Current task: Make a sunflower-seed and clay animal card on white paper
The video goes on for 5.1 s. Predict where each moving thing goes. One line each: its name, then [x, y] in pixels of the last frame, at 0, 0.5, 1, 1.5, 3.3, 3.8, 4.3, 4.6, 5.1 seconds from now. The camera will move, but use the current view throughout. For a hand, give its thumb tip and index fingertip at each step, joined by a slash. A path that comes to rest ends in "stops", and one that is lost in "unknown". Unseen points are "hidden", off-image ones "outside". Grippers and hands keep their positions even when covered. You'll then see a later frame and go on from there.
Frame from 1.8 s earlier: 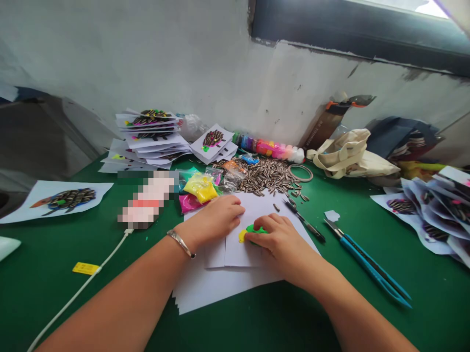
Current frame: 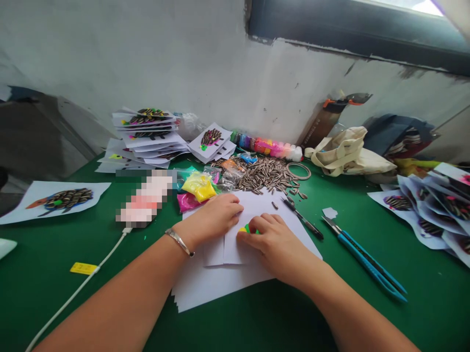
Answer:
left hand: [237, 215]/[236, 222] [237, 216]/[236, 222] [239, 216]/[236, 222] [227, 212]/[235, 221] unknown
right hand: [256, 243]/[241, 241] [257, 240]/[242, 239] [260, 238]/[242, 240] [269, 234]/[246, 231] [255, 264]/[250, 247] [270, 252]/[265, 240] [257, 258]/[248, 238] [249, 264]/[241, 242] [240, 264]/[233, 238]

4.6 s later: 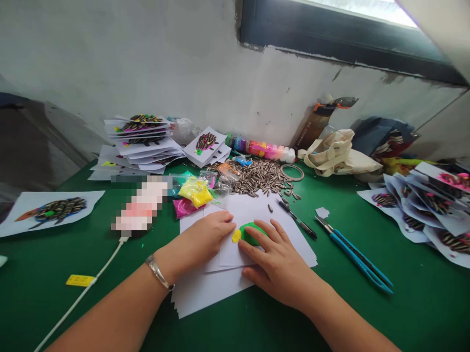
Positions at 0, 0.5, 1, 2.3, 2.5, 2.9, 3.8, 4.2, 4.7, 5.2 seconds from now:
left hand: [224, 232]/[236, 237] [222, 234]/[236, 239] [220, 233]/[237, 235] [227, 232]/[236, 236] [227, 232]/[235, 237] [228, 232]/[236, 237] [222, 233]/[237, 238] [230, 232]/[240, 234] [232, 239]/[238, 236] [232, 238]/[240, 232]
right hand: [246, 268]/[238, 246] [238, 268]/[231, 243] [232, 263]/[230, 233] [235, 259]/[232, 237] [236, 260]/[230, 239] [236, 264]/[230, 241] [242, 262]/[236, 242] [252, 240]/[246, 224] [293, 199]/[285, 202] [300, 193]/[293, 196]

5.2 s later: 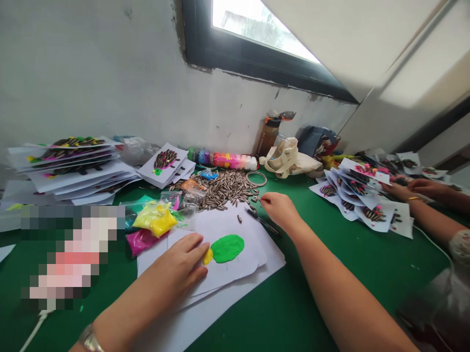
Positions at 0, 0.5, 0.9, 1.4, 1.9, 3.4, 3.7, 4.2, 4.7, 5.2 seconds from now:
single striped sunflower seed: hidden hidden [241, 208] hidden hidden [219, 252] [208, 260] [209, 258] hidden hidden
left hand: [204, 265]/[212, 254] [203, 266]/[213, 253] [206, 271]/[209, 264] [204, 272]/[206, 268] [202, 271]/[209, 268] [209, 269]/[214, 262] [207, 270]/[212, 265] [205, 271]/[209, 267] stops
right hand: [265, 200]/[260, 204] [250, 199]/[248, 204] [245, 211]/[240, 212] [212, 263]/[210, 271] [212, 262]/[210, 269] [230, 245]/[224, 256] [216, 254]/[211, 265] [217, 252]/[211, 264] [212, 257]/[208, 264] [212, 257]/[210, 264]

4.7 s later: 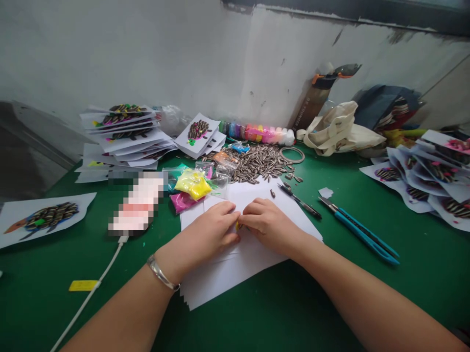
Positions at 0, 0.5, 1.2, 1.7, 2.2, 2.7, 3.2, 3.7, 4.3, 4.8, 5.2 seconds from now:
right hand: [243, 222]/[239, 228] [243, 222]/[241, 228] [245, 221]/[239, 227] [288, 195]/[281, 198] [287, 199]/[278, 201] [253, 239]/[245, 234] [251, 241]/[242, 230] [247, 248]/[240, 232] [248, 243]/[242, 224] stops

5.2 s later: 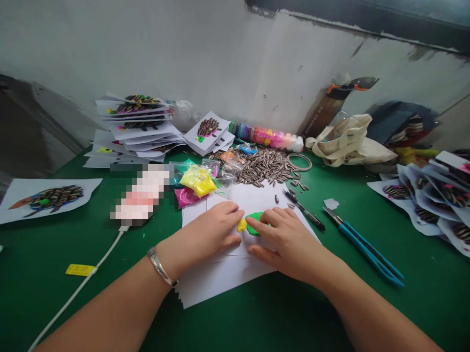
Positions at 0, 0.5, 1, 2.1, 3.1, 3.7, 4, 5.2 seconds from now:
left hand: [236, 234]/[243, 231] [238, 239]/[247, 226] [238, 238]/[247, 224] [237, 238]/[248, 219] [238, 241]/[251, 222] [240, 240]/[251, 224] [238, 241]/[250, 221] [238, 240]/[250, 217]
right hand: [250, 249]/[247, 227] [251, 245]/[249, 225] [249, 244]/[248, 225] [247, 238]/[249, 220] [265, 263]/[253, 235] [249, 262]/[247, 233] [245, 259]/[245, 231] [244, 252]/[246, 221]

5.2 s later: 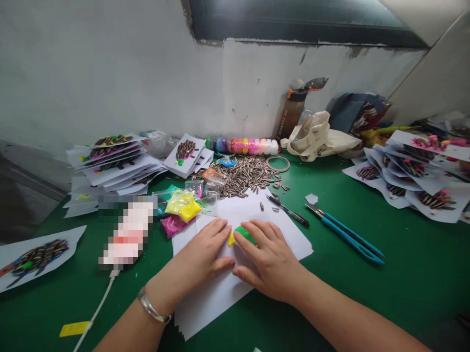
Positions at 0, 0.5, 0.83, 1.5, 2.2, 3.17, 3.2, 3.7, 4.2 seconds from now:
left hand: [231, 258]/[238, 232] [230, 254]/[236, 240] [230, 255]/[237, 240] [233, 257]/[240, 240] [235, 252]/[240, 236] [237, 256]/[244, 240] stops
right hand: [236, 270]/[235, 238] [238, 267]/[236, 240] [239, 266]/[237, 238] [245, 273]/[239, 245] [268, 258]/[262, 236] [264, 261]/[260, 238] [264, 260]/[260, 239] [270, 253]/[264, 233] [269, 249]/[265, 233]

